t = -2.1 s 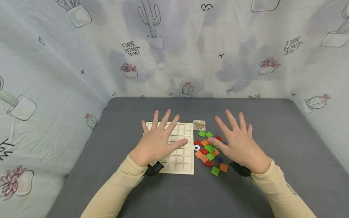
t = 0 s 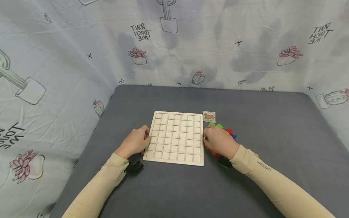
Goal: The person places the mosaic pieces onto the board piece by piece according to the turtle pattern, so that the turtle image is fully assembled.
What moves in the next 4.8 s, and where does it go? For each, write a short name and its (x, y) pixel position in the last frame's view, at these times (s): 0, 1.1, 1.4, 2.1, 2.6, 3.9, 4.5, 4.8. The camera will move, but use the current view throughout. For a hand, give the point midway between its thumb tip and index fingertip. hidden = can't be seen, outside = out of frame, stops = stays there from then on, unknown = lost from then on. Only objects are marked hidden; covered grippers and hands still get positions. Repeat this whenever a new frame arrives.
white eye tile: hidden (166, 123) (161, 121) (156, 119) stops
right hand: (206, 141) (162, 124) (157, 121) (155, 122) (153, 121) (191, 124) (205, 129) (206, 131)

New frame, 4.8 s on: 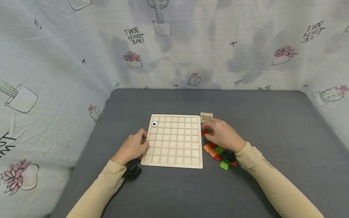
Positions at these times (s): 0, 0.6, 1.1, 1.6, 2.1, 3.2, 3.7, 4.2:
red quarter-circle tile: (204, 133) (205, 133) (205, 133) (204, 135) (205, 135) (206, 129) (192, 127) (177, 125)
right hand: (204, 133) (205, 135) (205, 136) (203, 137) (201, 139) (202, 133) (186, 130) (171, 129)

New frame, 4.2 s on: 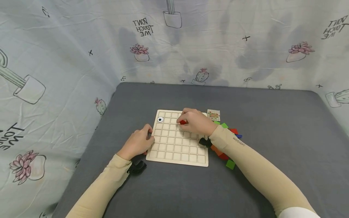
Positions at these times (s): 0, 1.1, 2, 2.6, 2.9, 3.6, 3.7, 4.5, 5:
red quarter-circle tile: (183, 122) (179, 126) (179, 126) (168, 119) stops
right hand: (177, 126) (175, 129) (179, 129) (165, 123) (163, 121) (172, 123) (178, 123) (210, 123) (212, 125)

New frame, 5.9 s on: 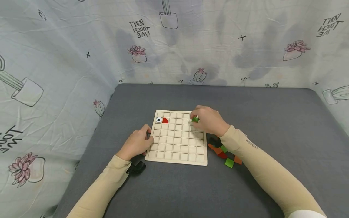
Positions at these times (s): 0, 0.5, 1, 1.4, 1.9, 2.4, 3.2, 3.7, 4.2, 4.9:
green square tile: (195, 120) (171, 121) (161, 124) (158, 123) (157, 125) stops
right hand: (190, 122) (166, 124) (156, 126) (154, 126) (154, 127) (155, 127) (169, 127) (193, 126) (208, 124) (218, 124)

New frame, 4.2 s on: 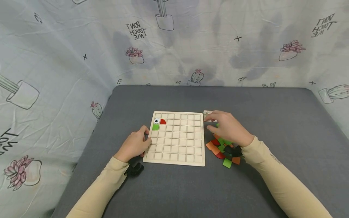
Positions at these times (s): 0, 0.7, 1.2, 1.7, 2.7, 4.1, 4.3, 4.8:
green square tile: (218, 125) (218, 125) (220, 125) (220, 127) (211, 124) (161, 126) stops
right hand: (205, 125) (215, 124) (216, 127) (216, 130) (207, 127) (157, 128) stops

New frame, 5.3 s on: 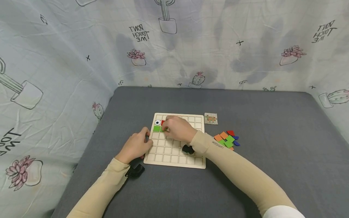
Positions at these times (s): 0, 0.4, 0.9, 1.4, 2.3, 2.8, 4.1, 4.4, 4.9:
green square tile: (230, 139) (230, 139) (230, 139) (230, 139) (230, 139) (230, 139) (226, 142) (222, 143) (205, 142)
right hand: (163, 132) (171, 133) (182, 136) (197, 137) (223, 138) (227, 140) (221, 146) (216, 147) (200, 146)

